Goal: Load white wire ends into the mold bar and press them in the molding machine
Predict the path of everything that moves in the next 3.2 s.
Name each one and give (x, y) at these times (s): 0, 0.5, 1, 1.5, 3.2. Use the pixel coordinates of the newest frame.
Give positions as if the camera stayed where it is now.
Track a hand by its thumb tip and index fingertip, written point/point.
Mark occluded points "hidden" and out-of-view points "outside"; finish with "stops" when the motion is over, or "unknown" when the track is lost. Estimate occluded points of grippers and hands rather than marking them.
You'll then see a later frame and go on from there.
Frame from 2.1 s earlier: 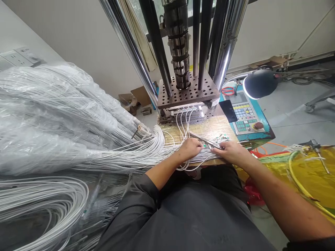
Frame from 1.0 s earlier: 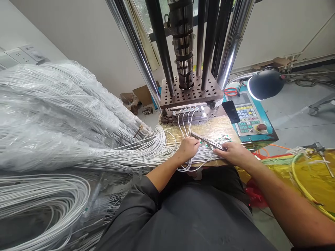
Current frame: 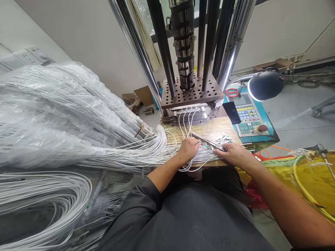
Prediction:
metal mold bar: (208, 142) (209, 142) (210, 137) (217, 139) (217, 139)
bunch of white wires: (194, 149) (195, 148) (198, 142) stops
left hand: (200, 143)/(201, 145) (200, 143)/(201, 145) (184, 121)/(180, 122) (188, 120)/(190, 122) (188, 120)/(189, 123)
right hand: (213, 150)/(226, 155) (214, 151)/(225, 156) (216, 144)/(225, 145) (229, 134)/(229, 135) (189, 109)/(189, 109)

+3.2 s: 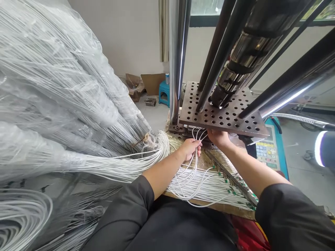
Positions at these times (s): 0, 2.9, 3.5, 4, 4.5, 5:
right hand: (207, 126)/(204, 125) (238, 159)/(235, 156) (237, 189)/(234, 179) (240, 201)/(236, 199) (238, 198)/(232, 195) (235, 193)/(233, 192)

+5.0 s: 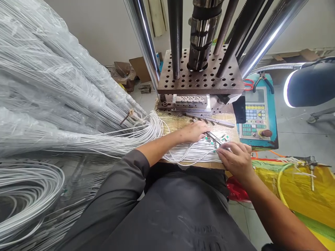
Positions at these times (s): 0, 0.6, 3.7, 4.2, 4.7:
bunch of white wires: (197, 139) (196, 137) (187, 117) (186, 118) (184, 118)
left hand: (205, 135)/(211, 132) (204, 134)/(208, 129) (193, 98)/(193, 97) (193, 100)/(192, 103) (187, 99)/(187, 100)
right hand: (220, 151)/(217, 151) (220, 146)/(220, 139) unknown

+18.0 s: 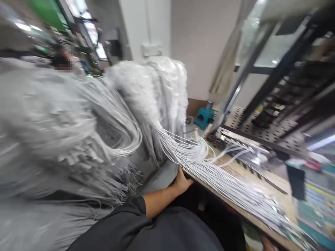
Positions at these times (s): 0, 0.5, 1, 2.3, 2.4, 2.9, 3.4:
left hand: (196, 182)/(185, 163) (195, 180)/(185, 166) (195, 184)/(185, 170) (239, 190)/(241, 192) (243, 191)/(243, 194) (256, 193)/(254, 193) (266, 190)/(256, 189)

